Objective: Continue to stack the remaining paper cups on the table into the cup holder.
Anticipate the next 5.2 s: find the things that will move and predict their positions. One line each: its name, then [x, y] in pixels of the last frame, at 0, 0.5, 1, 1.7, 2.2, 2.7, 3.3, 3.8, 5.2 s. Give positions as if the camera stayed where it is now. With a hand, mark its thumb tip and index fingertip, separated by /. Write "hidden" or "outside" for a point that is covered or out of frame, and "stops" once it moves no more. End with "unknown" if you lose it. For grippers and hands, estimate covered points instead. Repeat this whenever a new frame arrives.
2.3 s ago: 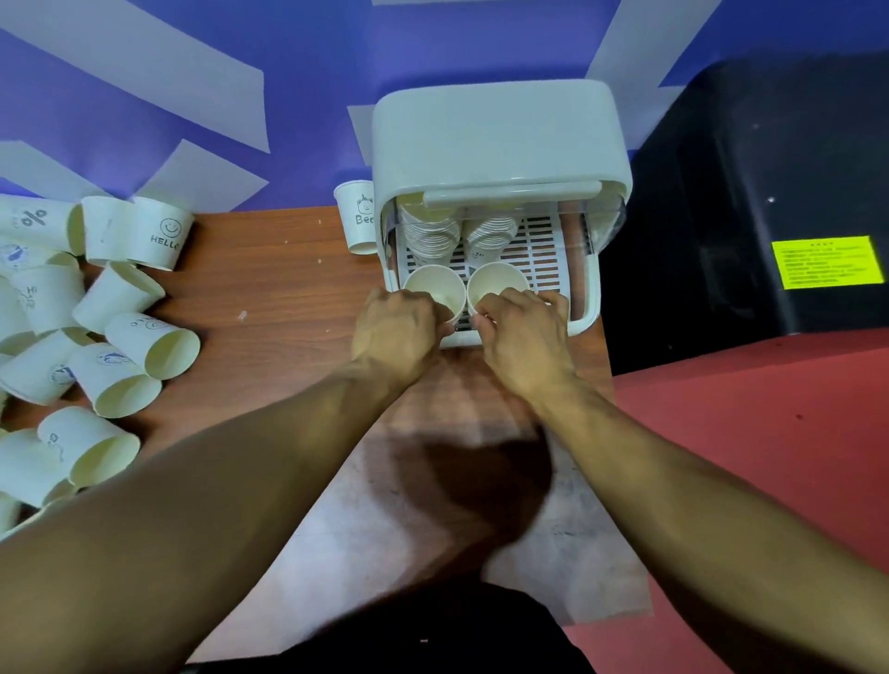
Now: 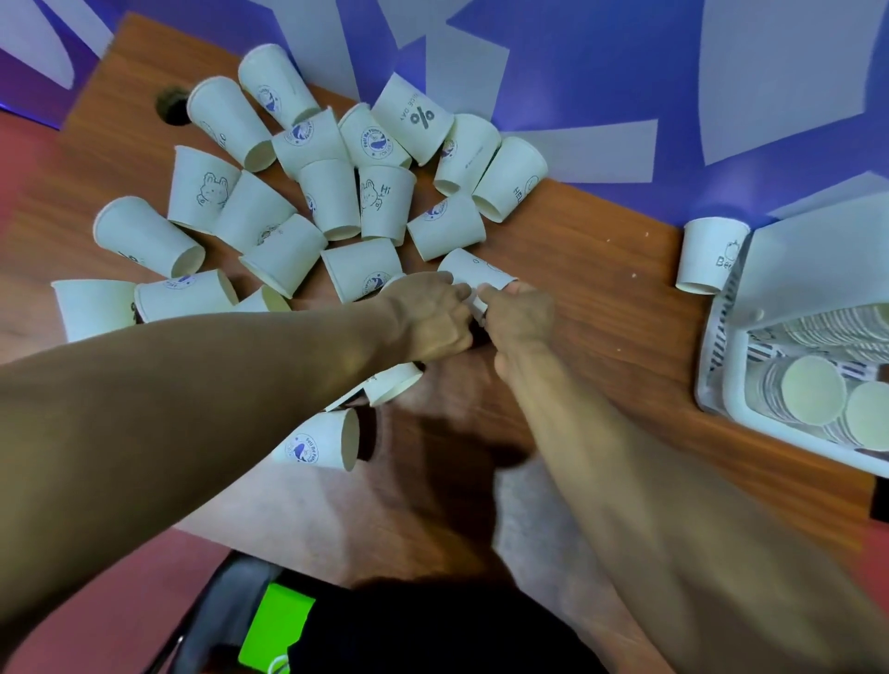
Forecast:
white paper cup with cartoon drawing: [476, 274] [619, 288] outside outside outside [879, 416] [883, 424] stops
white paper cup with blue logo: hidden hidden [805, 380] [877, 387] [815, 385] [804, 382] [808, 391] stops
white paper cup with black print: [393, 382] [393, 382] [393, 382] [393, 382] [393, 382] [393, 382] [393, 382] [393, 382] [493, 383]
white paper cup with blue logo: [320, 441] [320, 441] [320, 441] [320, 441] [320, 441] [320, 441] [320, 441] [320, 441] [435, 402]
right hand: [480, 293]/[490, 301] [622, 307]/[629, 307] outside outside [879, 445]/[861, 435] [843, 438]/[843, 427] [760, 425]/[771, 400] [489, 409]/[489, 371] [522, 397]/[513, 355]

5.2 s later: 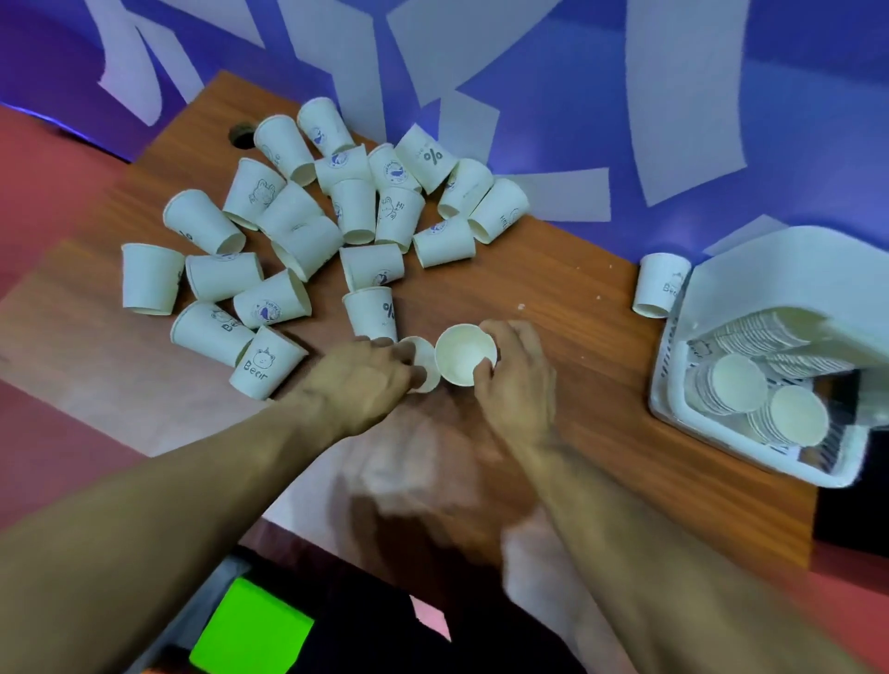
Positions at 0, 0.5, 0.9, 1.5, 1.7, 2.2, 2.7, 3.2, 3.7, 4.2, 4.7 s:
white paper cup with black print: [465, 354] [675, 351] outside outside outside [869, 410] [797, 409] [785, 412] [782, 409] [788, 410] [796, 412]
white paper cup with blue logo: [415, 364] [594, 325] [800, 317] [845, 356] [830, 358] [787, 367] [753, 371] [733, 387] [717, 384] [727, 380] [742, 381]
left hand: [394, 375]/[416, 379] [591, 355]/[611, 357] [840, 360]/[841, 355] outside [872, 407]/[883, 402] [835, 410]/[825, 404] [786, 408]/[777, 403] [764, 413]/[734, 413] [731, 405]/[717, 407] [726, 422]/[740, 390] [635, 385]/[630, 348]
right hand: [487, 363]/[483, 328] [717, 397]/[700, 375] outside outside outside [883, 446]/[872, 442] [782, 440]/[792, 438] [771, 432]/[773, 438] [765, 430]/[766, 430] [773, 427]/[775, 419] [657, 389]/[666, 374]

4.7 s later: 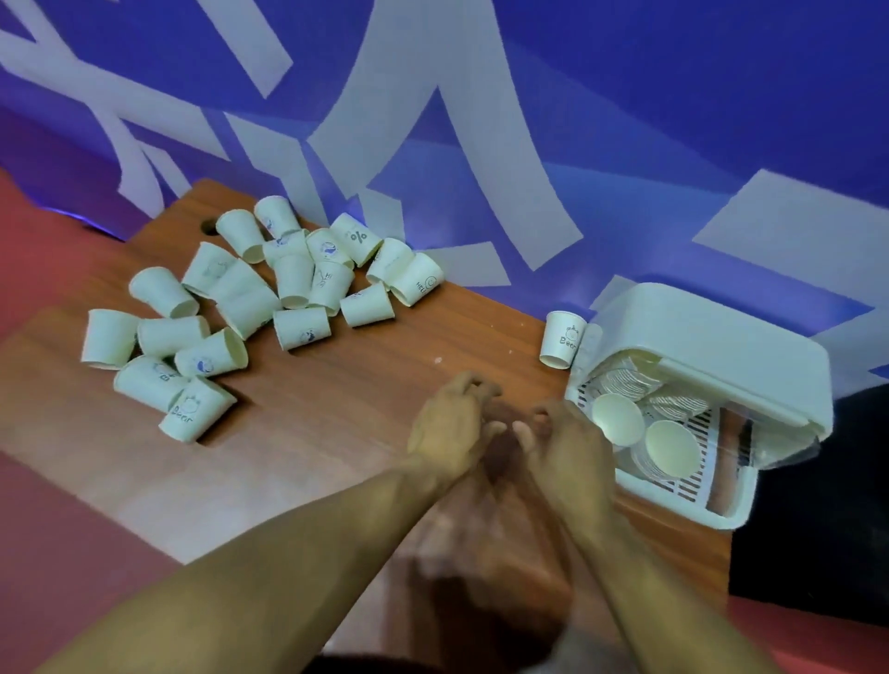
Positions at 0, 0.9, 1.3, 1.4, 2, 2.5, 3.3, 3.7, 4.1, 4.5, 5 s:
white paper cup with percent sign: hidden hidden hidden [436, 435] [362, 330] [387, 334] [656, 431] [742, 455] [711, 439] [698, 440] [675, 442]
white paper cup with blue logo: [301, 327] [301, 327] [301, 327] [301, 327] [301, 327] [317, 319] [541, 382] [647, 411] [639, 407] [619, 410] [612, 417]
left hand: [502, 420]/[500, 388] [316, 395]/[311, 381] [322, 380]/[320, 374] [319, 374]/[316, 367] [286, 323]/[270, 321] [312, 319]/[305, 324] [553, 410]/[538, 415] [666, 453]/[656, 448] [641, 443]/[640, 447] [617, 441]/[622, 439] [633, 439]/[620, 438]

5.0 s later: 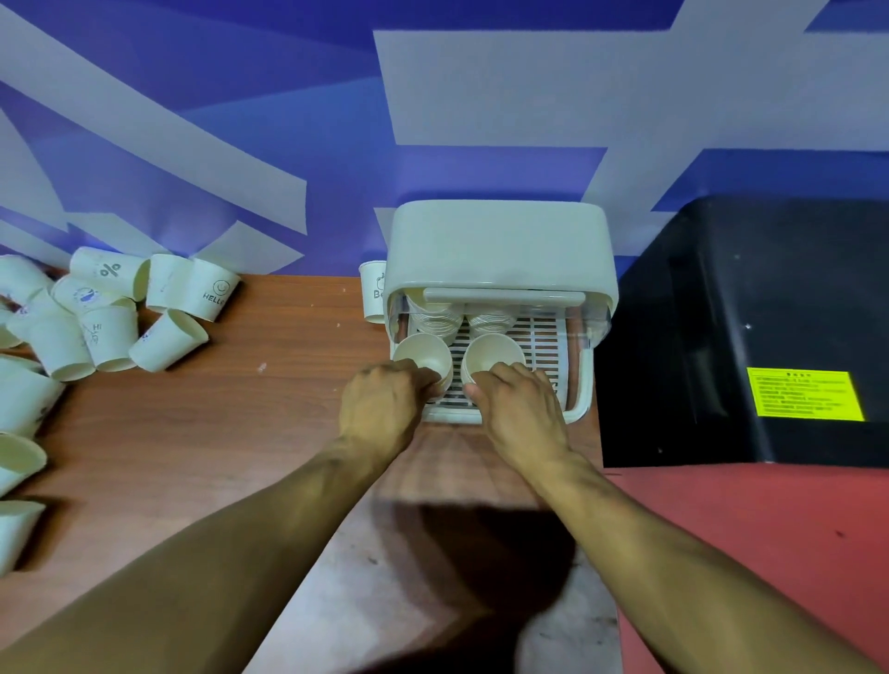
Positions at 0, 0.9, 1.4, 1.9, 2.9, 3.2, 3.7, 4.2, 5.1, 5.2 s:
white paper cup with bear print: [15, 534] [15, 534] [15, 534] [15, 534] [1, 536] [14, 551] [51, 515] [273, 474] [495, 344] [496, 346]
white paper cup with bear print: outside outside outside outside outside outside outside [192, 454] [419, 343] [423, 342]
left hand: [440, 379]/[434, 381] [447, 382]/[439, 371] [358, 433]/[345, 406] [173, 453]/[172, 431] outside outside outside [191, 472]/[201, 469] [430, 378]/[427, 373] [434, 377]/[433, 374]
right hand: [471, 389]/[482, 395] [458, 386]/[469, 378] [371, 441]/[378, 409] [232, 461]/[236, 423] outside outside [12, 515]/[23, 503] [255, 481]/[263, 458] [476, 373]/[477, 375] [485, 380]/[482, 377]

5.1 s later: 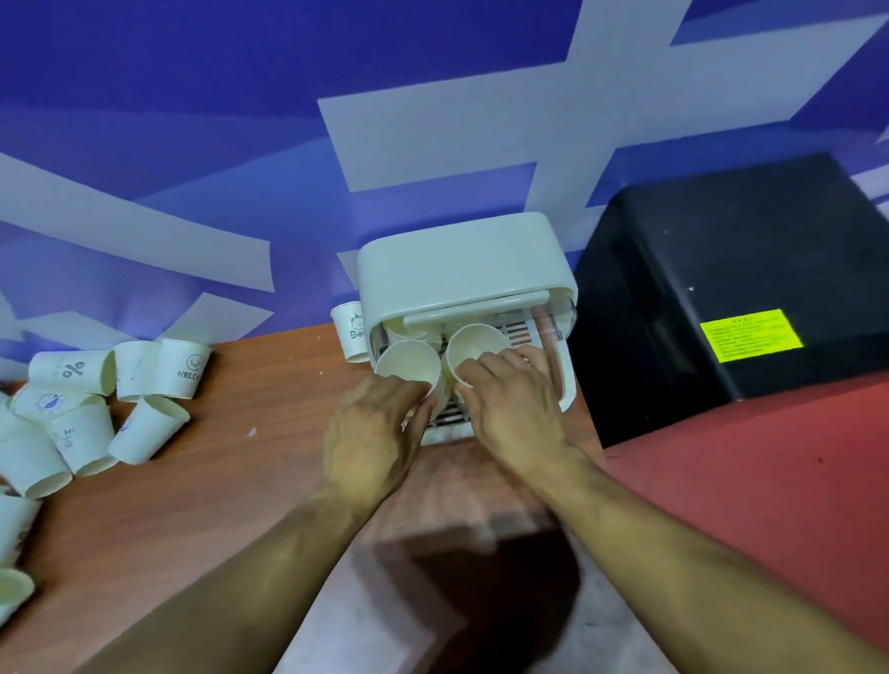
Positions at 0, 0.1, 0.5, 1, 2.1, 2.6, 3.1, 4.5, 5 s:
white paper cup with bear print: [478, 353] [479, 355] [481, 365] [474, 371] [477, 376] [476, 374] [468, 381] stops
white paper cup with bear print: [408, 368] [412, 367] [414, 366] [400, 376] [419, 394] [413, 392] [413, 404] stops
white paper cup with blue logo: [11, 593] [11, 593] [11, 593] [11, 593] [11, 593] [11, 593] [11, 593] outside outside
left hand: [427, 398]/[423, 395] [430, 396]/[429, 394] [435, 395]/[431, 391] [422, 402]/[418, 399] [447, 411]/[435, 418] [443, 429]/[431, 391] [346, 513]/[343, 468] outside outside
right hand: [467, 384]/[469, 386] [477, 389]/[473, 387] [478, 403]/[474, 400] [468, 407]/[468, 404] [462, 406]/[466, 415] [460, 422]/[465, 399] [351, 495]/[341, 469] outside outside

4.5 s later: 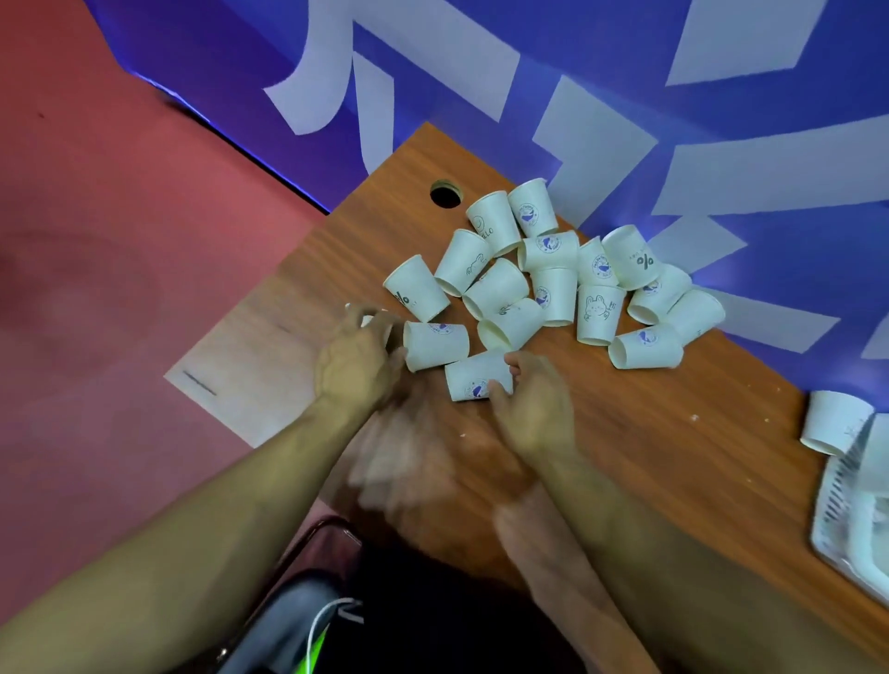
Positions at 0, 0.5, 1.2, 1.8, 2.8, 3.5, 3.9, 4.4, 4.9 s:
white paper cup with blue logo: [479, 377] [465, 387] [694, 405] outside outside outside outside hidden hidden
white paper cup with black print: [364, 324] [380, 337] [678, 383] outside outside outside outside hidden hidden
left hand: [401, 347]/[396, 320] [375, 340]/[366, 320] [620, 363]/[610, 390] outside outside outside [846, 554]/[826, 532] [583, 417]/[576, 405] [431, 357]/[421, 358]
right hand: [492, 379]/[507, 355] [496, 391]/[500, 388] [764, 442]/[764, 436] outside outside outside outside [638, 419]/[641, 395] [506, 352]/[512, 330]

